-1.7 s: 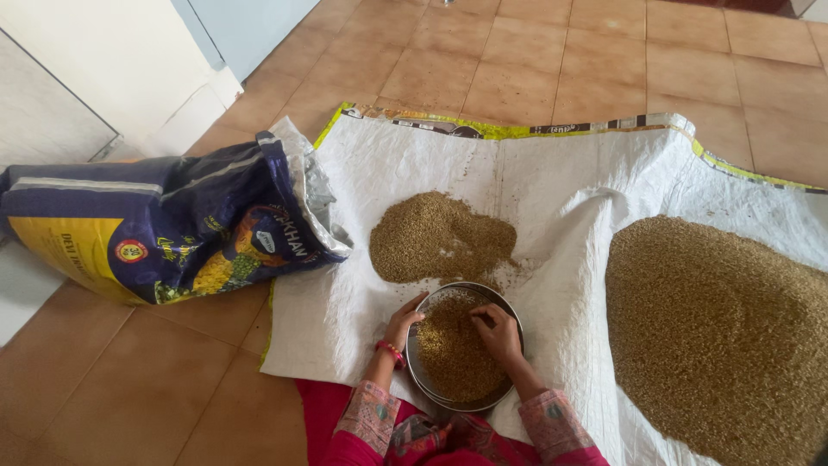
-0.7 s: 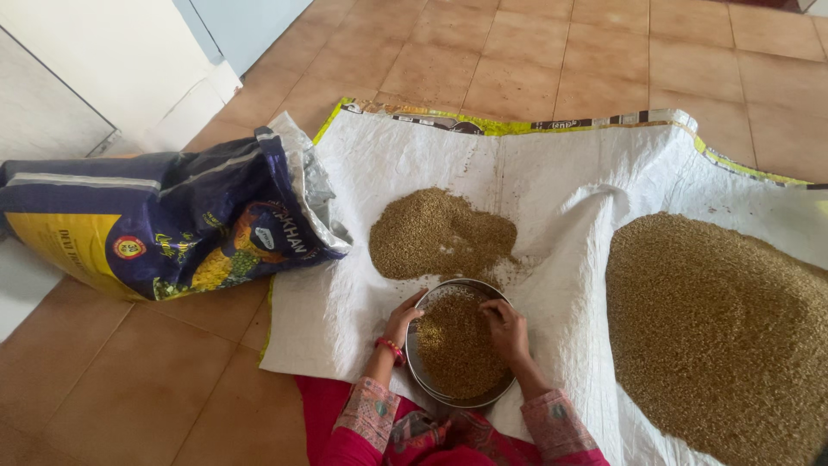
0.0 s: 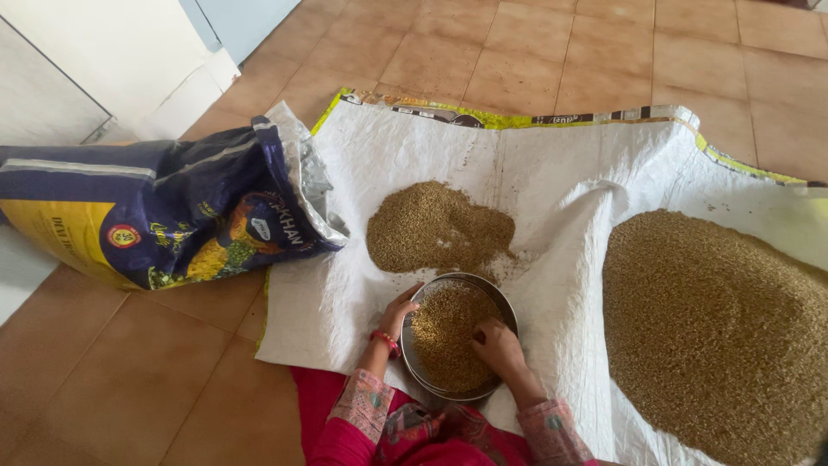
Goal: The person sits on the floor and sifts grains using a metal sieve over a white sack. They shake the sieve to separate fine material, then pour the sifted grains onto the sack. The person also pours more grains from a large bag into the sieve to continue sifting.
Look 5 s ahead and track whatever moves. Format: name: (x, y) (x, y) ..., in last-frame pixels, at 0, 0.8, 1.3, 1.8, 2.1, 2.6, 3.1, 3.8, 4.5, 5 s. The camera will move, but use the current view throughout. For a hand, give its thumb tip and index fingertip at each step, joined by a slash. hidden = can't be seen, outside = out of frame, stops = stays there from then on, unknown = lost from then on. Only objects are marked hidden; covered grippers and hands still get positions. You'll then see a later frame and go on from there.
right hand: (472, 341)/(478, 333) (460, 377)/(450, 379) (489, 300)/(487, 292) (435, 343)/(425, 327) (472, 339)/(461, 321) (480, 323)/(481, 303) (451, 319)/(454, 312) (451, 315)/(457, 310) (429, 326)/(432, 317) (439, 328)/(438, 321)

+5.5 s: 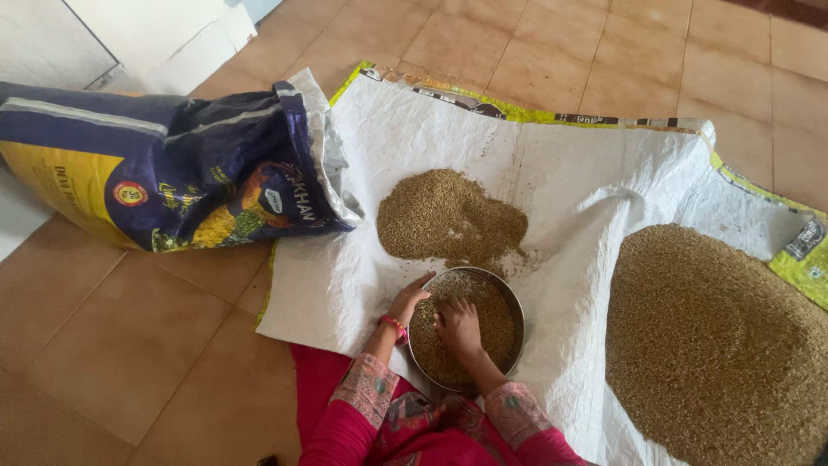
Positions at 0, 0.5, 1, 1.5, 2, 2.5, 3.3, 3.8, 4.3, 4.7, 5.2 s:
right hand: (436, 317)/(437, 308) (451, 310)/(455, 305) (439, 344)/(433, 346) (477, 311)/(480, 302) (457, 339)/(456, 318) (491, 326)/(495, 316) (457, 370)/(440, 363) (490, 367)/(489, 367) (496, 360)/(497, 364) (492, 337)/(495, 323) (452, 348)/(437, 329)

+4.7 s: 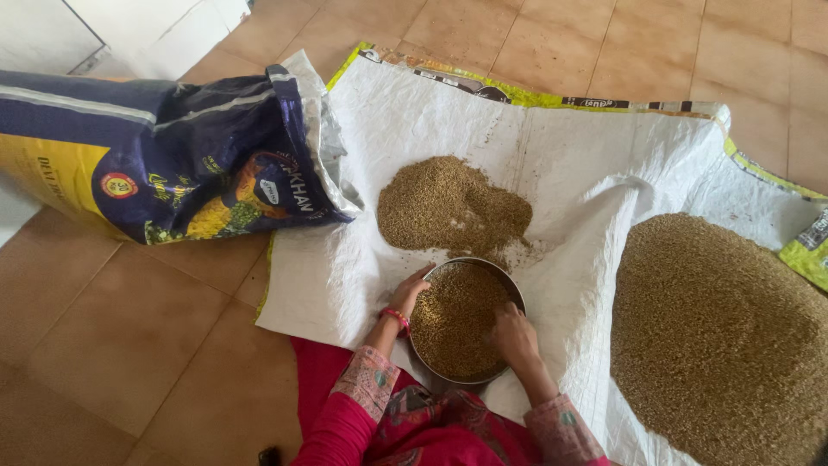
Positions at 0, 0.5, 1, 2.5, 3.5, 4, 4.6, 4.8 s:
right hand: (494, 329)/(497, 315) (452, 341)/(438, 321) (445, 320)/(434, 298) (427, 298)/(428, 290) (439, 293)/(437, 289) (450, 296)/(446, 290) (428, 307)/(429, 302) (443, 301)/(442, 295)

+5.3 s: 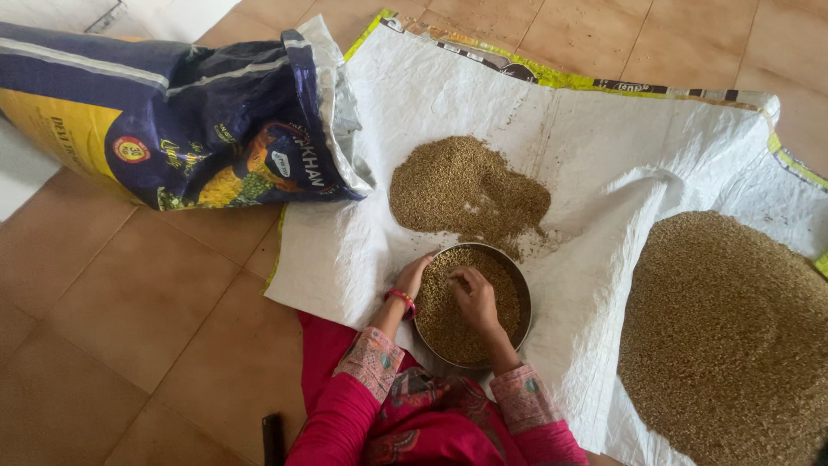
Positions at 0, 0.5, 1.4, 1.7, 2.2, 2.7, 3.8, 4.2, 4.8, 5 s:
right hand: (450, 280)/(449, 274) (454, 281)/(455, 278) (456, 283)/(459, 280) (455, 281)/(452, 274) (462, 280)/(458, 272) (444, 311)/(438, 318) (474, 295)/(471, 274) (451, 321)/(434, 312) (478, 287)/(475, 274) (458, 288)/(452, 272)

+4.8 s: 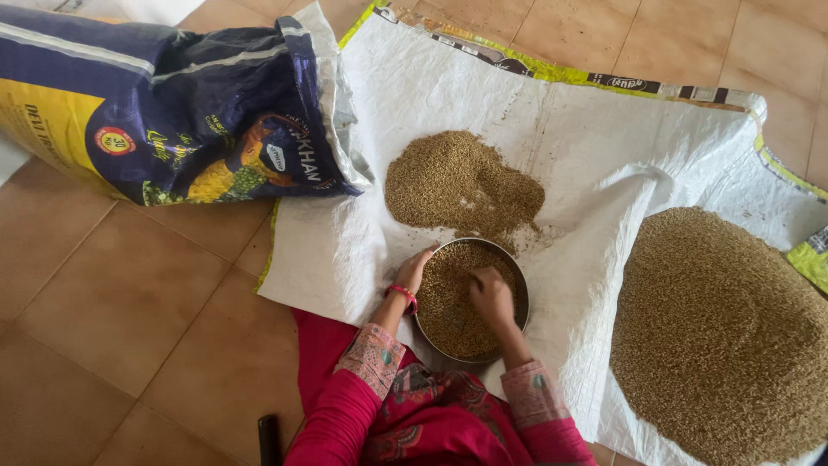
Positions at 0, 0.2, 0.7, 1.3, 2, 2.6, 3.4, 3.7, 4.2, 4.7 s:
right hand: (474, 283)/(471, 270) (454, 284)/(448, 269) (445, 284)/(441, 274) (454, 294)/(445, 283) (454, 293)/(444, 286) (431, 284)/(433, 277) (461, 282)/(466, 280) (466, 297)/(466, 290) (474, 319)/(471, 303) (475, 330)/(476, 322)

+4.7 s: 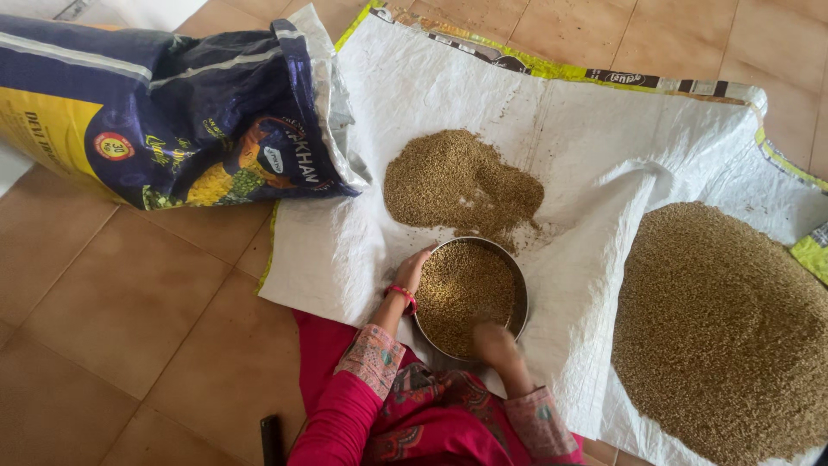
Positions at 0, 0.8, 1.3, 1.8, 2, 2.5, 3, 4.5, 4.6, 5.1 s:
right hand: (475, 329)/(476, 321) (476, 303)/(463, 280) (495, 310)/(500, 296) (484, 318)/(488, 321) (445, 337)/(432, 317) (477, 302)/(483, 288) (465, 305)/(464, 281) (477, 301)/(477, 281) (461, 300)/(454, 278) (461, 354)/(455, 351)

